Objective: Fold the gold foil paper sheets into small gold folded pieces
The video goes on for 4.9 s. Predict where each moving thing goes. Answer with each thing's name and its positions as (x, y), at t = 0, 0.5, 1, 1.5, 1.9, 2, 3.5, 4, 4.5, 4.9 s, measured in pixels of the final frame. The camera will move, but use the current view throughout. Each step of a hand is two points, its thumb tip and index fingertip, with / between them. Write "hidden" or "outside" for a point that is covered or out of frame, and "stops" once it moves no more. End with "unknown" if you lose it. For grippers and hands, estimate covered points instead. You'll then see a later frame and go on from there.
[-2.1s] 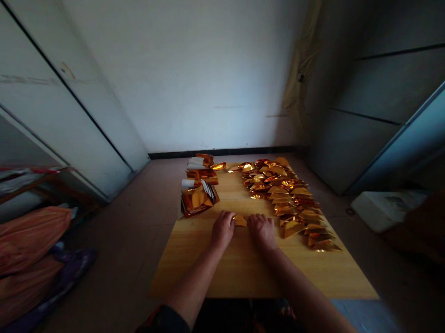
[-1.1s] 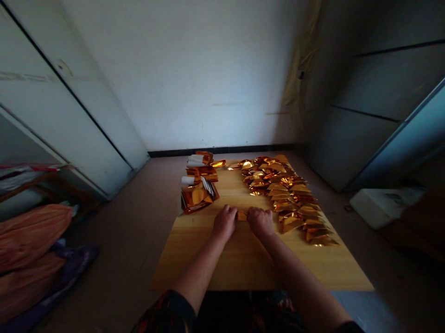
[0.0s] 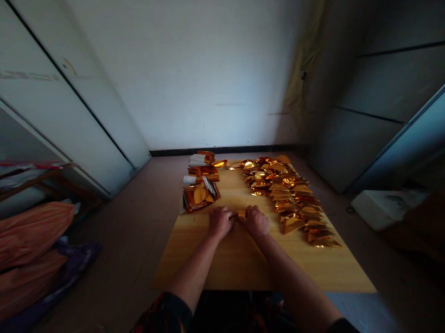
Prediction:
left hand: (235, 217)/(237, 215) (232, 217)/(236, 216) (228, 218)/(237, 215) (229, 219)/(237, 215) (235, 219)/(238, 216) (236, 218)/(238, 216) (235, 217)/(238, 209) (232, 216)/(236, 209) stops
right hand: (241, 217)/(247, 215) (248, 218)/(247, 217) (248, 216)/(247, 216) (252, 217)/(247, 217) (246, 222)/(247, 218) (246, 221)/(247, 218) (249, 213)/(247, 218) (242, 215)/(243, 217) stops

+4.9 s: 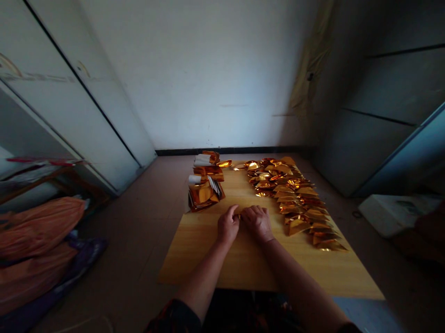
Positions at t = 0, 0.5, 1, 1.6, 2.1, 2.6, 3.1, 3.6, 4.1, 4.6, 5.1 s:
right hand: (244, 214)/(244, 215) (251, 215)/(250, 219) (252, 214)/(251, 218) (250, 215)/(250, 218) (257, 220)/(252, 213) (258, 219)/(253, 215) (259, 217)/(254, 214) (259, 218)/(255, 216) (259, 218)/(255, 214) (259, 218)/(255, 214) (256, 215)/(254, 217)

